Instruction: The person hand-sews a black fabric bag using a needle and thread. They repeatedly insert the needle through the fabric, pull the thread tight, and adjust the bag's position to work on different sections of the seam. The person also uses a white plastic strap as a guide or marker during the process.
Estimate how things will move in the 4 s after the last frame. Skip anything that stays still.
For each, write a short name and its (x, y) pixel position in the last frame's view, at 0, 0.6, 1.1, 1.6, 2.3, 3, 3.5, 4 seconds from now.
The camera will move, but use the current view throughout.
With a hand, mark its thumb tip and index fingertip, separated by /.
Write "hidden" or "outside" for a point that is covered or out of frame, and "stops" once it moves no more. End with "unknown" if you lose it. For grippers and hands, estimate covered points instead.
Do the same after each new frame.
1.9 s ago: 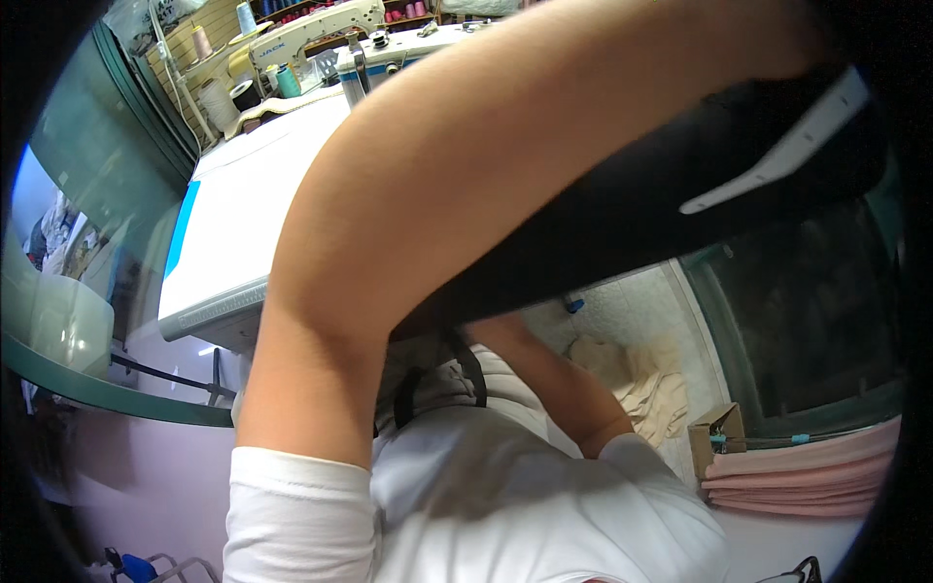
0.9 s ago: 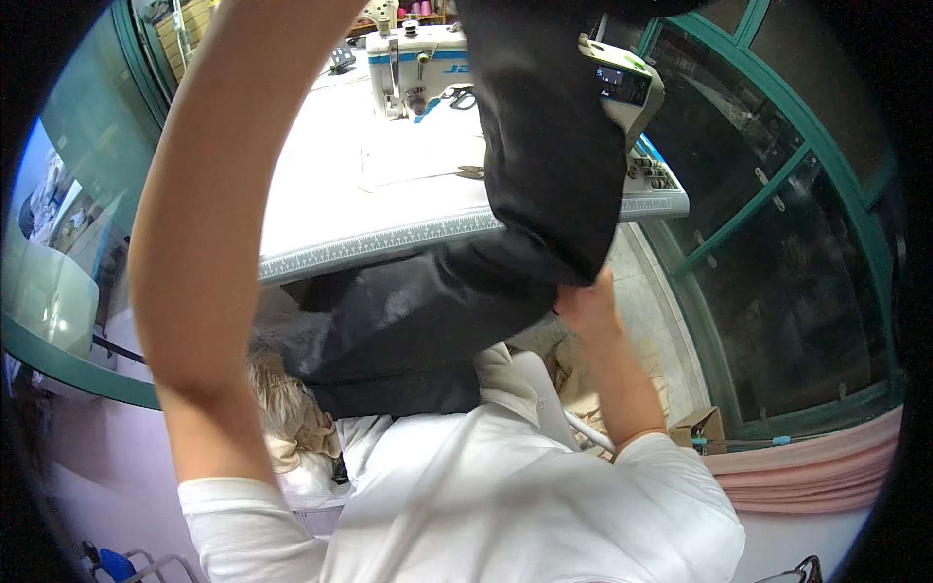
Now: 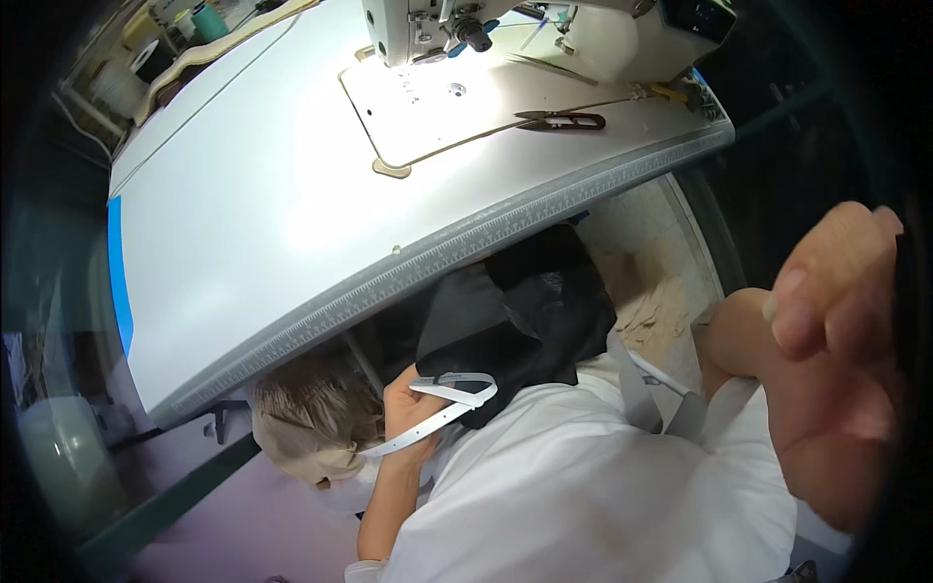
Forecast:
black fabric garment: (510, 321) (506, 327) (495, 329) (516, 343) (512, 385) (521, 368) (510, 370) (518, 354)
white plastic strap tag: (449, 402) (453, 408) (423, 370) (411, 363) (428, 426) (454, 414) (429, 427) (468, 387)
dark thread snips: (561, 121) (561, 121) (561, 121) (543, 111) (555, 325) (573, 306) (566, 296) hidden
left hand: (453, 387)/(452, 367) (451, 394)/(452, 378) (436, 388)/(438, 374) (435, 393)/(459, 380) (432, 443)/(451, 434) (486, 468)/(440, 411) (461, 450)/(444, 423) (494, 412)/(484, 399)
right hand: (791, 552)/(799, 520) (825, 427)/(833, 394) (756, 368)/(760, 316) (553, 118)/(552, 107) (537, 365)/(538, 359) (560, 324)/(552, 338) (546, 323)/(543, 327) (568, 406)/(569, 393)

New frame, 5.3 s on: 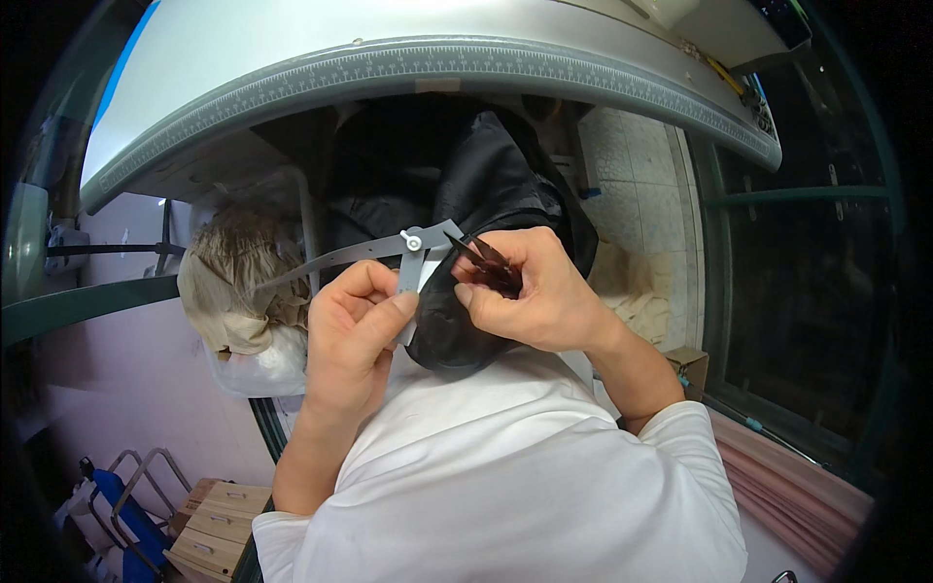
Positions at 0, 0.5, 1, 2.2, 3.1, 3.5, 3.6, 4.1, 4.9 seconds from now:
black fabric garment: (459, 197) (460, 197) (465, 197) (437, 214) (424, 272) (414, 222) (417, 226) (407, 224) (405, 222)
white plastic strap tag: (413, 248) (406, 243) (400, 238) (485, 337) (303, 259) (319, 230) (326, 243) (327, 247) (301, 277)
dark thread snips: (484, 259) (485, 255) (484, 262) (518, 304) (457, 353) (428, 375) (437, 332) (411, 268) (409, 280)
left hand: (407, 295)/(408, 291) (398, 298)/(397, 293) (415, 306)/(412, 265) (345, 331)/(341, 331) (355, 337)/(367, 281) (353, 308)/(356, 277) (349, 312)/(355, 281) (348, 322)/(350, 292) (367, 328)/(380, 350)
right hand: (466, 294)/(468, 294) (462, 291)/(467, 291) (454, 292)/(461, 296) (491, 287)/(508, 283) (331, 217)/(320, 194) (442, 340)/(405, 324) (451, 320)/(430, 301) (381, 313)/(398, 323) (381, 320)/(391, 327)

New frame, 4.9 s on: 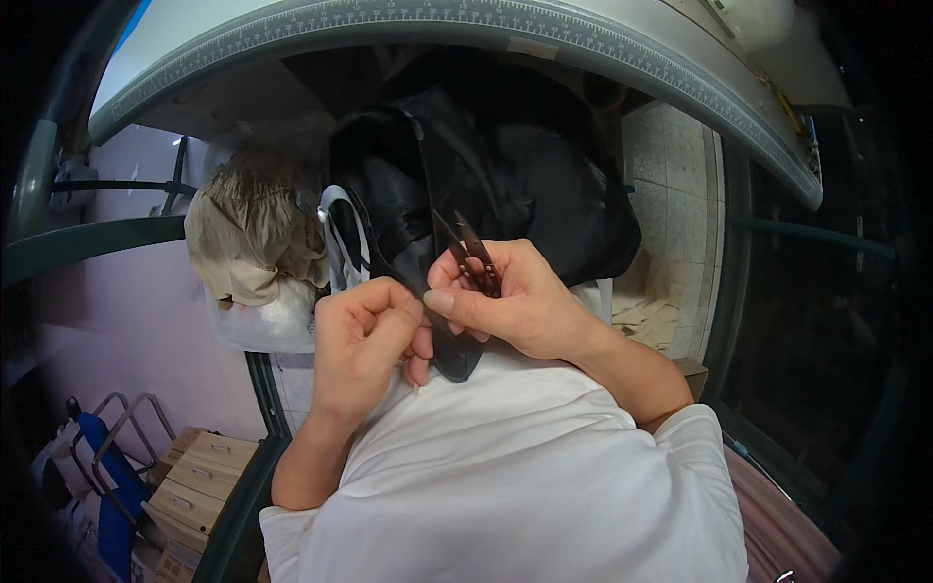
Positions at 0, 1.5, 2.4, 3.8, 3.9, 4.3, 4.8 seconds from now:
black fabric garment: (474, 189) (484, 191) (485, 186) (515, 179) (511, 178) (505, 169) (507, 166)
white plastic strap tag: (341, 233) (343, 232) (357, 223) (395, 252) (394, 252) (401, 254) (403, 245)
dark thread snips: (471, 255) (465, 298) (470, 275) (498, 271) (491, 263) (452, 321) (511, 269)
left hand: (411, 302)/(423, 328) (418, 310)/(437, 329) (424, 294)/(430, 314) (429, 297)/(444, 307) (426, 298)/(441, 308) (424, 301)/(442, 313) (442, 287)/(426, 289)
right hand: (433, 296)/(441, 305) (498, 312)/(492, 272) (448, 299)/(462, 298) (525, 297)/(530, 240) (522, 285)/(529, 236) (481, 270)/(462, 251) (519, 261)/(513, 262)

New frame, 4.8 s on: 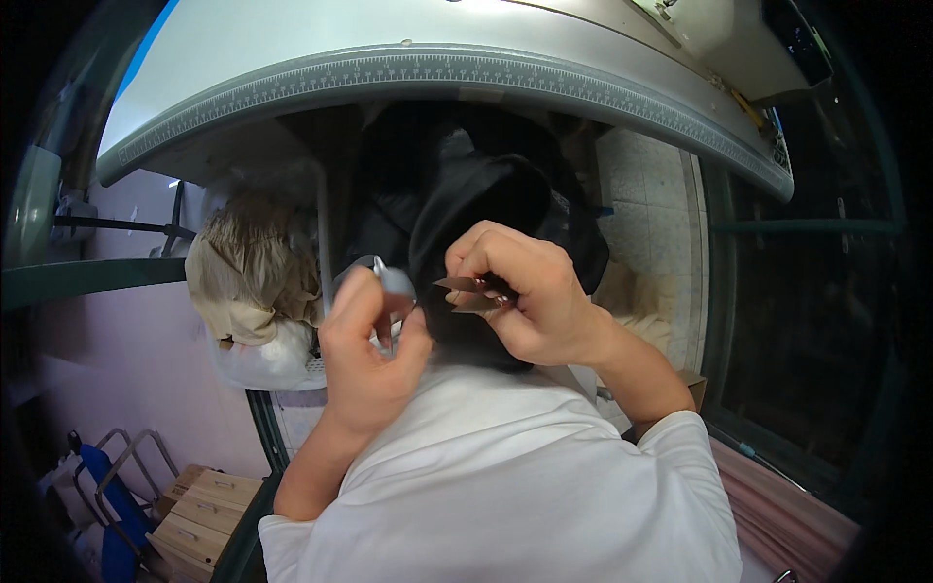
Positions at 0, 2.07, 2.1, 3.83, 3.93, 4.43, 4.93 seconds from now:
black fabric garment: (466, 204) (561, 186) (557, 186) (510, 233) (514, 234) (483, 233) (421, 240)
white plastic strap tag: (382, 280) (522, 291) (510, 283) (366, 306) (354, 299) (355, 361) (511, 231)
dark thread snips: (475, 294) (612, 250) (598, 263) (634, 167) (626, 154) (546, 162) (528, 236)
left hand: (418, 315)/(404, 317) (494, 295)/(495, 273) (482, 289)/(488, 271) (341, 372)/(352, 353) (331, 353)/(353, 344) (361, 233)/(371, 214) (237, 300)/(280, 257)
right hand: (483, 287)/(475, 288) (612, 261)/(612, 254) (601, 262)/(598, 254) (588, 198)/(577, 188) (574, 187)/(564, 179) (533, 189)/(526, 174) (475, 194)/(475, 168)

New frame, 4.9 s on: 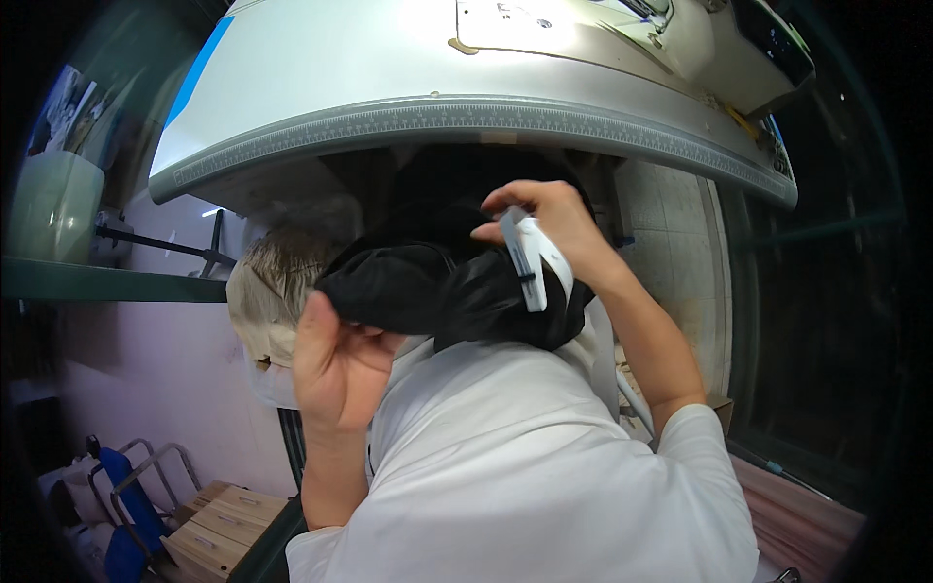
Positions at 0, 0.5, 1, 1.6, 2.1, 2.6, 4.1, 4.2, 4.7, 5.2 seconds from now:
black fabric garment: (452, 262) (479, 254) (510, 252) (479, 233) (465, 219) (464, 217) (466, 238) (467, 241) (471, 241) (475, 251)
white plastic strap tag: (531, 257) (491, 247) (442, 236) (382, 258) (398, 262) (416, 267) (458, 268) (461, 270) (466, 279) (483, 294)
dark thread snips: (543, 257) (530, 313) (577, 305) (457, 292) (458, 283) (495, 281) (480, 306) (480, 304) (458, 333) (465, 331)
left hand: (295, 305)/(336, 270) (336, 272)/(353, 251) (438, 310)/(430, 291) (381, 295)/(366, 292) (401, 292)/(402, 302) (412, 287)/(417, 287) (436, 302)/(446, 312) (438, 300)/(453, 313) (458, 318)/(449, 311) (476, 331)/(466, 322)
right hand: (497, 224)/(497, 202) (515, 311)/(515, 282) (556, 308)/(552, 306) (446, 316)/(444, 267) (447, 298)/(463, 289) (448, 275)/(454, 275) (465, 313)/(450, 296) (465, 315)/(454, 302) (466, 329)/(457, 305) (470, 336)/(467, 316)

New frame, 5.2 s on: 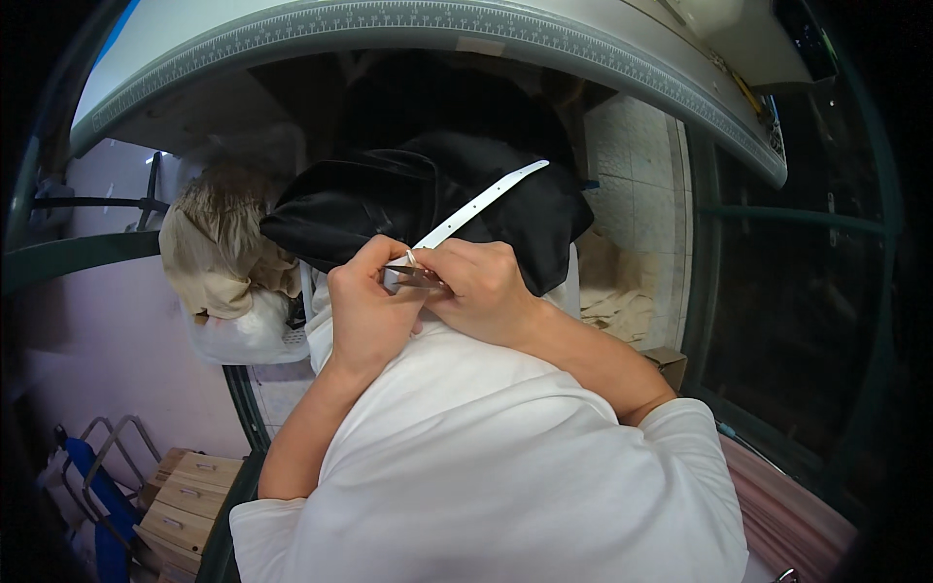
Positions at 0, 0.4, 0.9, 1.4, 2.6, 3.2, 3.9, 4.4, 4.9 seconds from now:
black fabric garment: (434, 182) (434, 164) (435, 168) (436, 166) (442, 162) (441, 157) (449, 201) (420, 168) (420, 168)
white plastic strap tag: (442, 233) (434, 227) (431, 243) (430, 234) (432, 213) (416, 203) (679, 238) (432, 278) (371, 465)
dark thread snips: (418, 277) (470, 228) (473, 226) (474, 241) (448, 236) (454, 191) (702, 232) (493, 251) (312, 157)
left hand: (433, 277)/(420, 267) (415, 265)/(416, 253) (421, 259)/(416, 237) (421, 259)/(413, 227) (407, 227)/(414, 238) (395, 224)/(404, 229) (319, 268)/(333, 243) (431, 295)/(416, 225) (370, 464)/(375, 461)
right hand: (424, 283)/(421, 260) (438, 241)/(425, 237) (438, 244)/(421, 246) (443, 250)/(429, 241) (461, 237)/(451, 251) (430, 228)/(434, 206) (685, 234)/(690, 247) (461, 258)/(430, 242) (311, 169)/(306, 159)

